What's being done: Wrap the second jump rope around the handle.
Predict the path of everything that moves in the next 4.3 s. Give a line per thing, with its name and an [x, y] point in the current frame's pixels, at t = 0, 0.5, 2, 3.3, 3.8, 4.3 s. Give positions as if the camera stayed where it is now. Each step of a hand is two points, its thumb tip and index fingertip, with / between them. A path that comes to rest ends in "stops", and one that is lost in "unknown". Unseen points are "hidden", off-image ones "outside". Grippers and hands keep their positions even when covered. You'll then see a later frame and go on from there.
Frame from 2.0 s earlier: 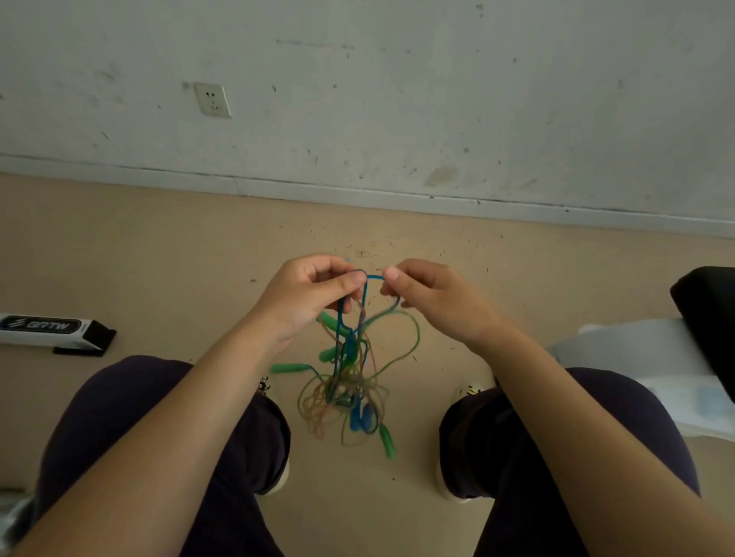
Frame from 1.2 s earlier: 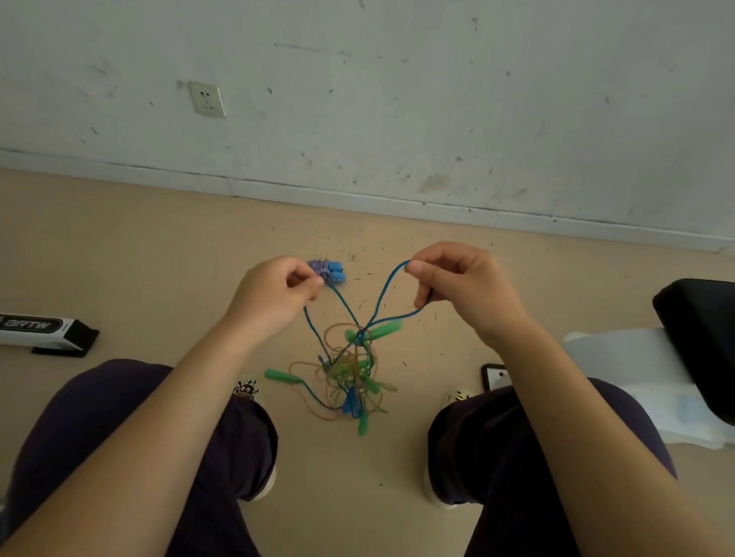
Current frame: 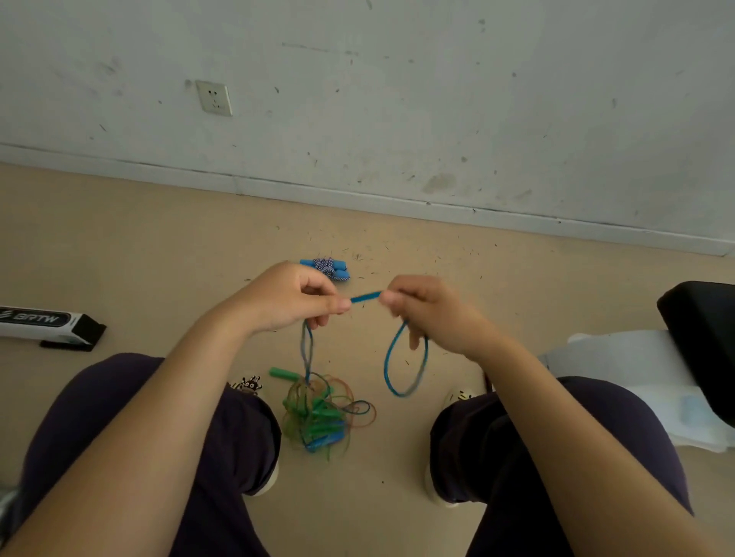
blue jump rope with green handles: [354, 303] [371, 313] [381, 291] [371, 306] [355, 340] [365, 337]
tangle of green and orange jump ropes: [319, 413] [332, 400] [328, 390] [332, 383] [324, 397] [324, 387]
left hand: [351, 303]/[343, 312] [372, 310]/[367, 321] [347, 322]/[346, 333] [350, 314]/[352, 327] [371, 324]/[375, 321] [372, 315]/[375, 327]
right hand: [382, 295]/[394, 314] [367, 316]/[385, 246] [456, 233]/[456, 252] [421, 264]/[418, 269] [369, 316]/[374, 317] [385, 291]/[388, 288]

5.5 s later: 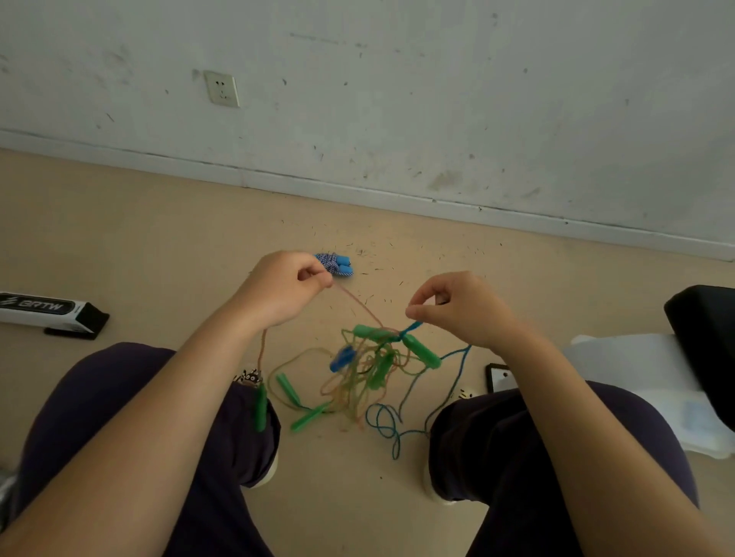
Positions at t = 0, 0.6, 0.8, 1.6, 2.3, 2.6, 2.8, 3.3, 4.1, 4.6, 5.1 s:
blue jump rope with green handles: [411, 348] [382, 347] [385, 348] [387, 307] [400, 300] [381, 317] [375, 303] [366, 288] [365, 300] [355, 283] [354, 285]
tangle of green and orange jump ropes: [350, 377] [340, 381] [321, 387] [356, 375] [360, 365] [371, 383] [358, 390] [333, 388] [345, 391] [333, 413] [329, 399]
left hand: [330, 275]/[332, 284] [380, 328]/[369, 327] [384, 319]/[364, 325] [361, 305]/[374, 290] [322, 276]/[324, 292] [400, 334]/[405, 291] [390, 321]/[396, 325] [362, 303]/[362, 313] [356, 320]/[356, 327] [365, 293]/[359, 299] [367, 295]/[364, 303]
right hand: [405, 304]/[413, 308] [389, 283]/[389, 289] [385, 298]/[384, 310] [399, 284]/[404, 301] [430, 249]/[417, 253] [393, 276]/[379, 287] [395, 272]/[380, 282] [412, 282]/[417, 283] [451, 244]/[448, 247] [402, 349]/[375, 314] [372, 344]/[370, 286]

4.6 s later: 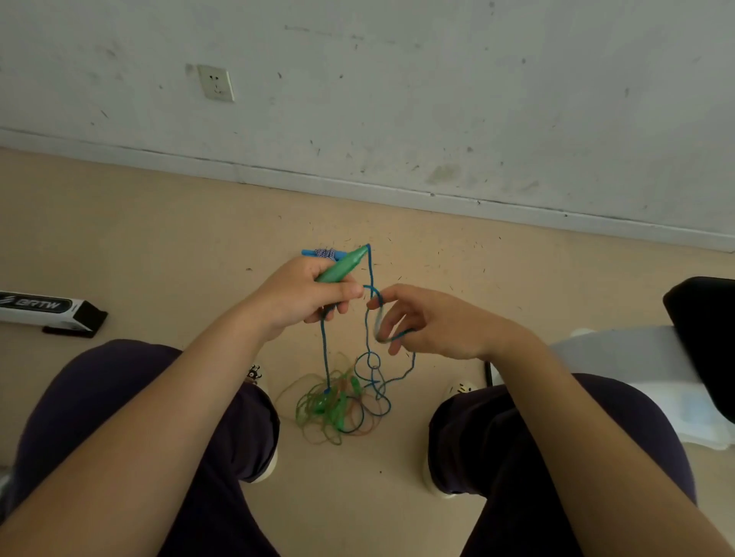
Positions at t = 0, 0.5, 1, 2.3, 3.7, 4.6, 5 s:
blue jump rope with green handles: [350, 278] [349, 280] [341, 275] [350, 283] [351, 271] [371, 300] [375, 289]
tangle of green and orange jump ropes: [328, 409] [325, 394] [319, 402] [317, 396] stops
left hand: [360, 288]/[355, 293] [362, 289]/[359, 298] [341, 282]/[340, 295] [371, 289]/[368, 295] [370, 300]/[359, 283] [375, 293]/[383, 296] [376, 277]/[386, 293]
right hand: [397, 344]/[370, 309] [367, 339]/[365, 280] [410, 266]/[417, 263] [412, 252]/[413, 257] [374, 293]/[379, 291] [373, 285]/[383, 280] [381, 278]/[379, 269]

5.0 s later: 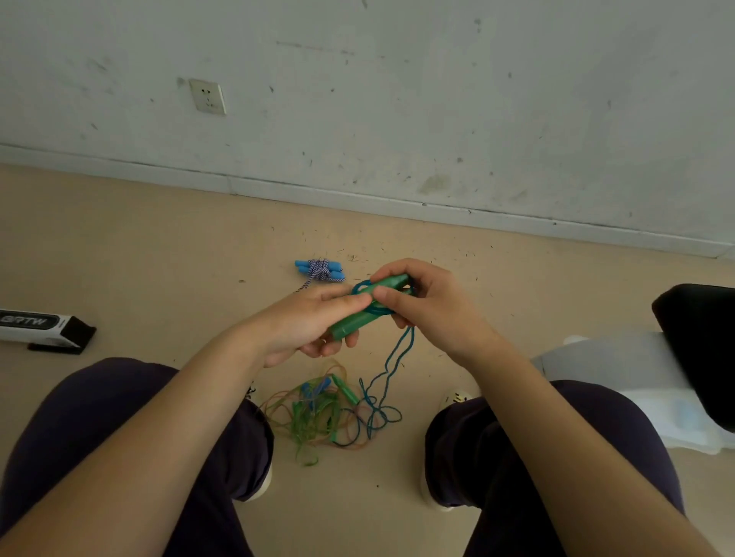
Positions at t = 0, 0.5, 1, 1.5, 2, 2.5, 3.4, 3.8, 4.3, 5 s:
blue jump rope with green handles: [370, 303] [372, 298] [373, 291] [373, 285] [353, 269] [375, 316] [371, 316] [350, 262] [372, 312] [363, 300]
left hand: [371, 291]/[380, 307] [361, 291]/[372, 312] [359, 283]/[374, 278] [361, 279]/[378, 274] [347, 273]/[350, 262] [370, 313]/[384, 301] [375, 321]/[385, 276] [344, 268]/[342, 261] [369, 317]/[381, 295] [372, 305]/[374, 262]
right hand: [376, 292]/[373, 283] [376, 289]/[372, 280] [373, 282]/[363, 291] [367, 284]/[357, 305] [361, 301]/[361, 325] [382, 293]/[390, 290] [368, 292]/[368, 301] [362, 304]/[359, 311] [382, 283]/[379, 288] [370, 280]/[369, 287]

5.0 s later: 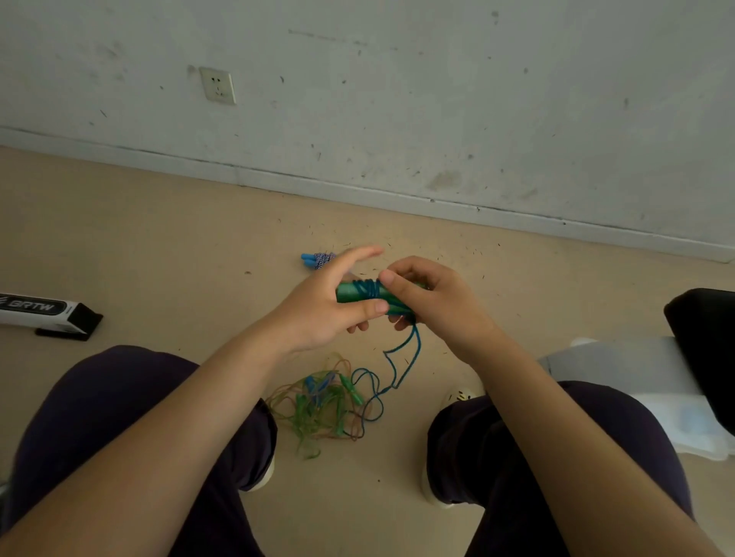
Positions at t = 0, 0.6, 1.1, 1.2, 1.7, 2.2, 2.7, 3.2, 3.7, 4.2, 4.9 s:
blue jump rope with green handles: [374, 295] [348, 259] [379, 309] [379, 314] [369, 301] [342, 250] [380, 310] [377, 303] [347, 245] [358, 281] [373, 302]
left hand: [384, 301]/[387, 257] [352, 264]/[341, 250] [382, 323]/[387, 293] [383, 330]/[394, 298] [383, 313]/[391, 272] [349, 254]/[339, 237] [385, 320]/[390, 296] [389, 313]/[397, 267] [353, 263]/[351, 226] [358, 297]/[363, 262] [388, 313]/[387, 273]
right hand: [382, 275]/[381, 282] [364, 305]/[373, 308] [389, 295]/[389, 292] [385, 297]/[388, 296] [374, 285]/[402, 294] [366, 304]/[362, 306] [393, 280]/[389, 283] [381, 274]/[388, 286] [380, 288]/[366, 287] [378, 291]/[386, 306] [380, 278]/[394, 288]

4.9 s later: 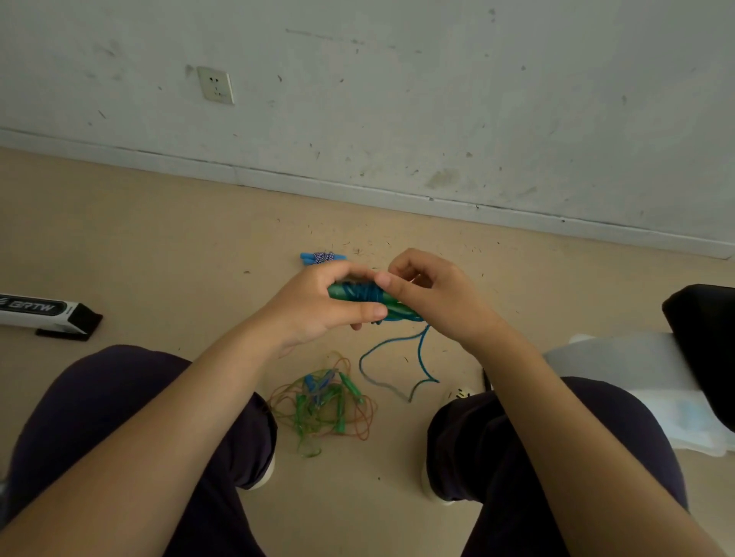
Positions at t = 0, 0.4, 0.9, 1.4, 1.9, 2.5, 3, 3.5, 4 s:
blue jump rope with green handles: [370, 300] [352, 252] [341, 255] [371, 304] [365, 298] [369, 304] [371, 309] [362, 261] [347, 262]
left hand: [385, 310]/[384, 270] [361, 258]/[361, 238] [338, 261]/[344, 237] [368, 313]/[389, 282] [386, 317]/[385, 289] [388, 330]/[392, 294] [384, 330]/[392, 267] [373, 284]/[367, 246] [357, 282]/[355, 245]
right hand: [377, 275]/[390, 286] [364, 292]/[360, 279] [370, 283]/[369, 300] [374, 288]/[386, 293] [370, 284]/[379, 293] [372, 280]/[377, 290] [369, 285]/[404, 283] [358, 294]/[368, 272] [385, 280]/[387, 292]

